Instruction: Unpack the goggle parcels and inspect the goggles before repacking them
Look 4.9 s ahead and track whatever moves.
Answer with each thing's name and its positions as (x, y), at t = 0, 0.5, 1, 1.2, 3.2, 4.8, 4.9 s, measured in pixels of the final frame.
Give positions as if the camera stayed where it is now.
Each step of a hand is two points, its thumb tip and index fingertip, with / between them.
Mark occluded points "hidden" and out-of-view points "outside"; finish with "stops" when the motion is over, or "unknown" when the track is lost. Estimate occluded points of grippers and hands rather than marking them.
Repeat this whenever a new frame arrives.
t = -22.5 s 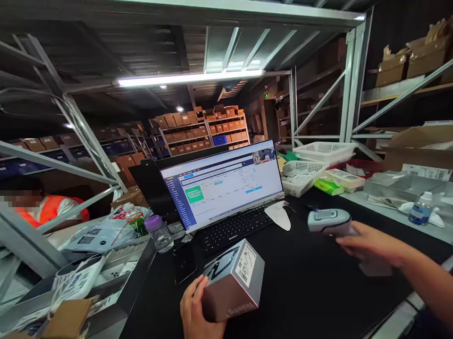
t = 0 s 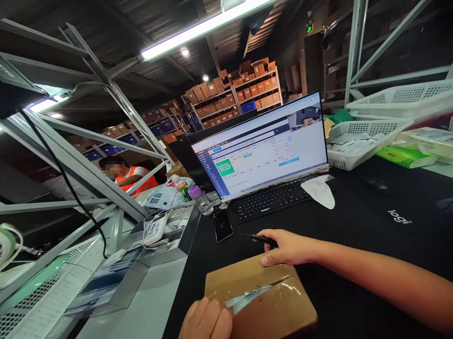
brown cardboard parcel box: (259, 299) (254, 298) (262, 281) (265, 273) (250, 283) (230, 266) (230, 266)
black utility knife: (262, 239) (265, 232) (305, 225) (306, 274) outside (336, 178) hidden
right hand: (262, 267)/(258, 249) (262, 251)/(258, 240) (308, 231)/(296, 232) (327, 269)/(310, 266) outside/(302, 328) (344, 183)/(351, 192) unknown

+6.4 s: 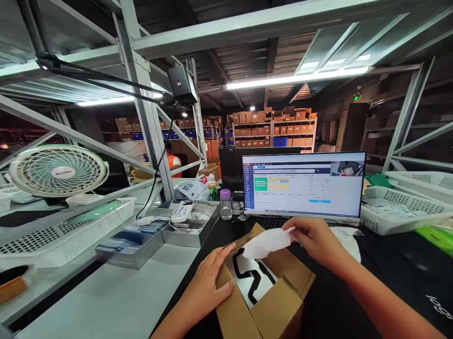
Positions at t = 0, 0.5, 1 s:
brown cardboard parcel box: (263, 290) (252, 277) (256, 278)
white padding sheet: (268, 243) (307, 256) (324, 245)
left hand: (227, 280)/(236, 247) (228, 271)/(224, 238) (230, 274)/(222, 244)
right hand: (289, 233)/(279, 235) (323, 245)/(325, 252) (310, 274)/(299, 267)

